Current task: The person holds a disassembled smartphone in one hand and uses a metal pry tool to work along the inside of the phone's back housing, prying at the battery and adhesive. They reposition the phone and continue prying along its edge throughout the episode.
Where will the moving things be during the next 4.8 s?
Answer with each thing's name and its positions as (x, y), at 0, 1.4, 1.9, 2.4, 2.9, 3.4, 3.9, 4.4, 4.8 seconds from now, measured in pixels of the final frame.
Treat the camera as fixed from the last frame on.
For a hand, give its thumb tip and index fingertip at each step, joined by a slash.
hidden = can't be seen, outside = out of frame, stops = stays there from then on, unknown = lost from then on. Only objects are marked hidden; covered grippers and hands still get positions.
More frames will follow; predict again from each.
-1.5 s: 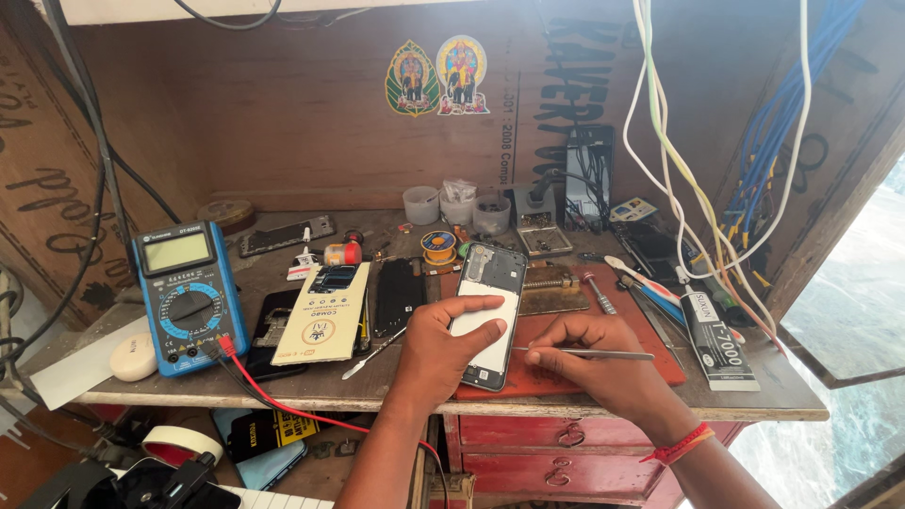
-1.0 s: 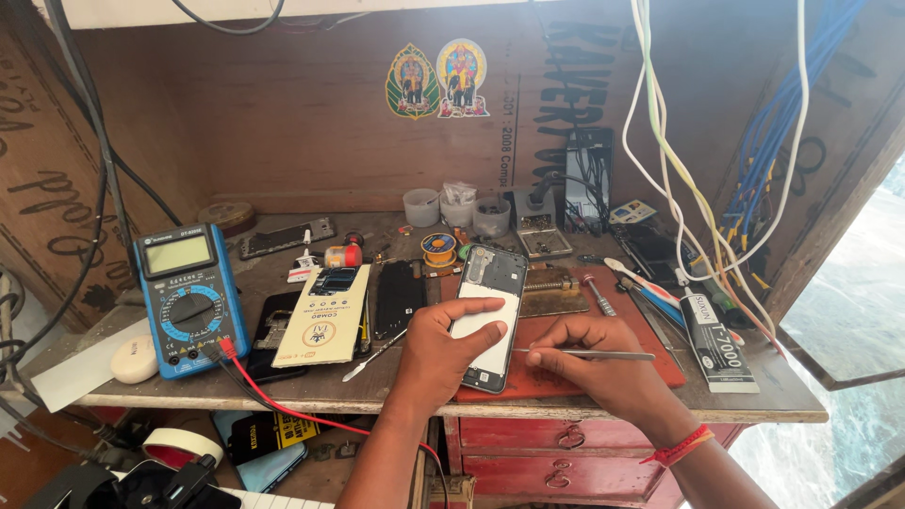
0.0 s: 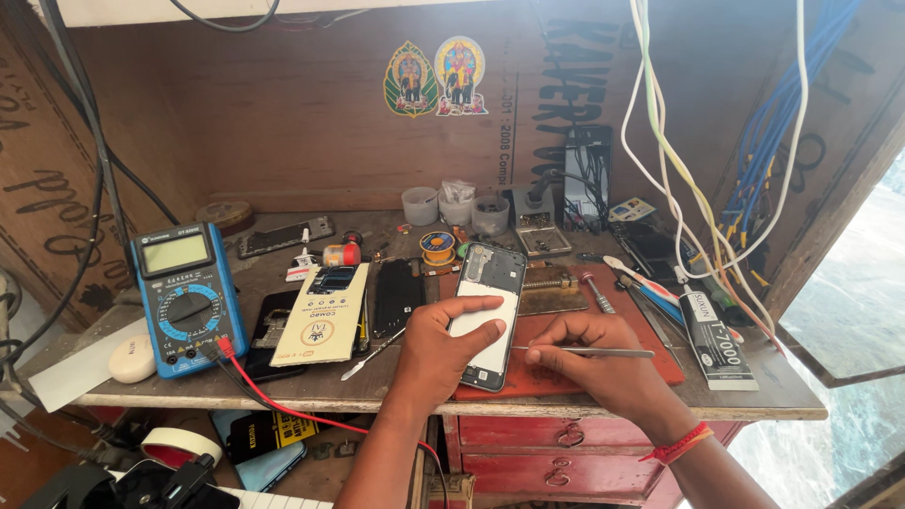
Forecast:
disassembled smartphone with white battery: (485, 314) (484, 313) (486, 313) (488, 313) (495, 313) (496, 314) (515, 313) (517, 314) (508, 313)
metal tweezers (pry tool): (584, 351) (583, 356) (589, 353) (635, 318) (641, 316) (637, 318) (653, 318) (627, 337) (619, 321)
left hand: (501, 327)/(502, 304) (500, 326)/(500, 303) (502, 326)/(503, 303) (504, 325)/(506, 304) (512, 327)/(512, 304) (514, 328)/(515, 304) (531, 327)/(530, 304) (536, 327)/(535, 302) (527, 326)/(527, 303)
right hand: (533, 356)/(537, 358) (533, 362)/(539, 365) (539, 352)/(544, 356) (590, 303)/(590, 295) (600, 302)/(596, 291) (595, 305)/(593, 300) (610, 311)/(606, 303) (587, 334)/(591, 324) (584, 316)/(589, 315)

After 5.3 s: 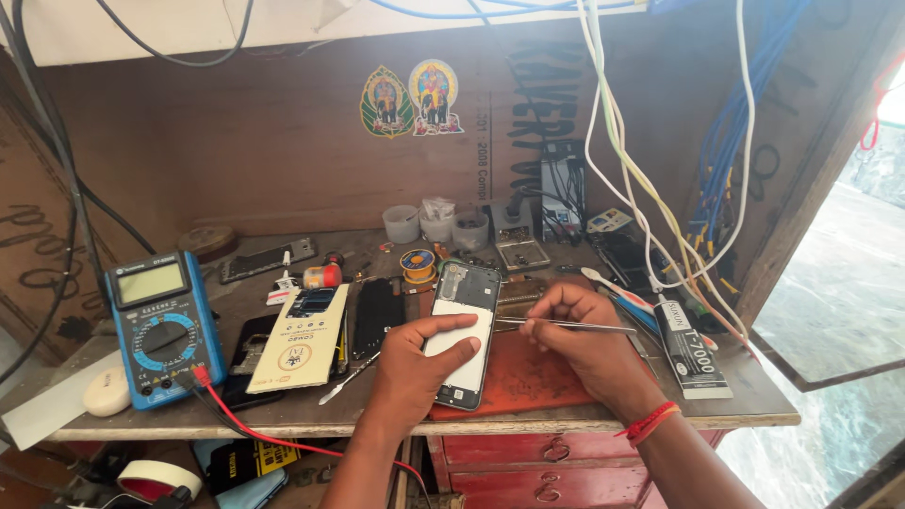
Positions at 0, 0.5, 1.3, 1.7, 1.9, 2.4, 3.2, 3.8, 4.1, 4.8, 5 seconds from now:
metal tweezers (pry tool): (566, 324) (561, 329) (567, 329) (566, 329) (565, 332) (562, 333) (557, 335) stops
right hand: (534, 326)/(536, 320) (531, 330)/(531, 329) (536, 331)/(536, 333) (534, 331)/(534, 332) (532, 333)/(534, 334) (529, 334)/(529, 335) (526, 334)/(526, 335) (518, 334)/(519, 334) stops

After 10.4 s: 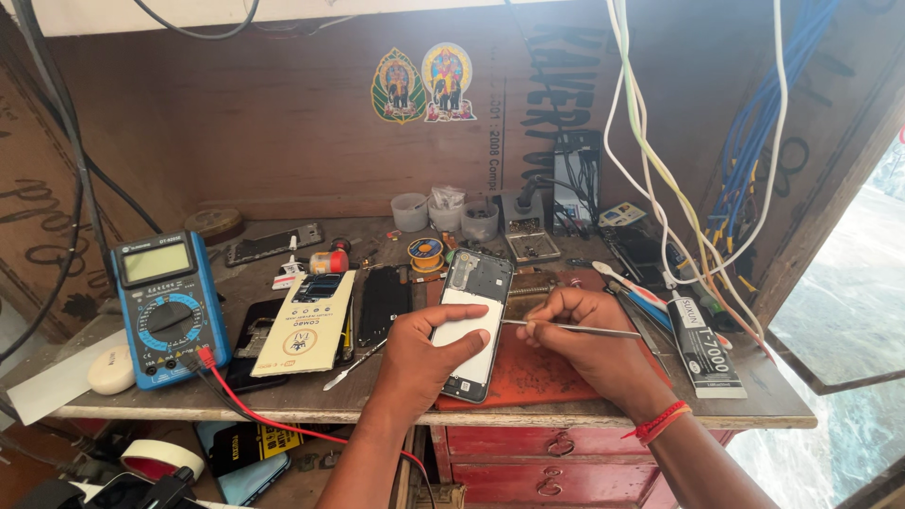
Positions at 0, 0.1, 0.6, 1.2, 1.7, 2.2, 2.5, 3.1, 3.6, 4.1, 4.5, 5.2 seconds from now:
right hand: (535, 327)/(538, 327) (538, 325)/(540, 326) (540, 326)/(542, 325) (540, 322)/(541, 315) (539, 319)/(537, 314) (527, 344)/(528, 338) (522, 347)/(526, 341) (522, 351)/(524, 349) (530, 349)/(532, 346) (532, 352)/(534, 349) (533, 348)/(534, 343) (527, 351)/(529, 349)

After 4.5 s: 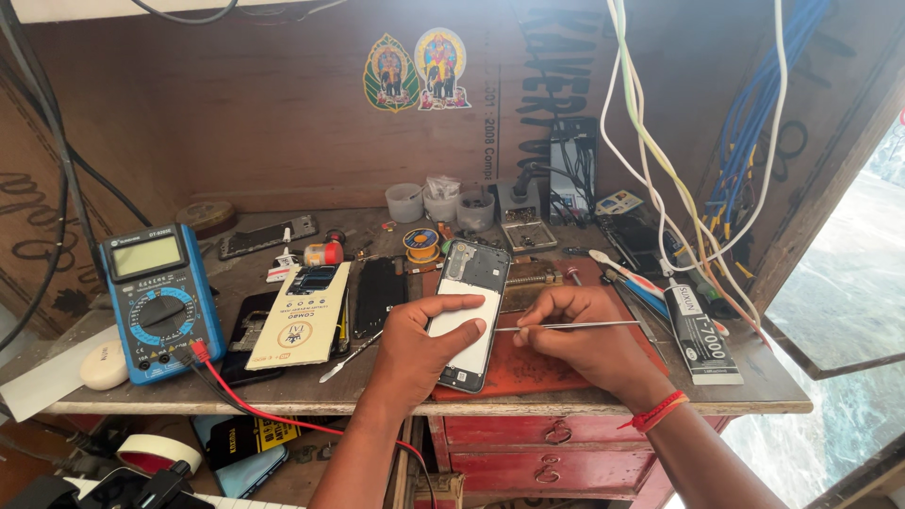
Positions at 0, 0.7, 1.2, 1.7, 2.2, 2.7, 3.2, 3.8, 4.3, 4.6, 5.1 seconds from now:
right hand: (529, 336)/(529, 331) (523, 340)/(525, 337) (523, 342)/(522, 340) (525, 341)/(526, 338) (521, 343)/(522, 342) stops

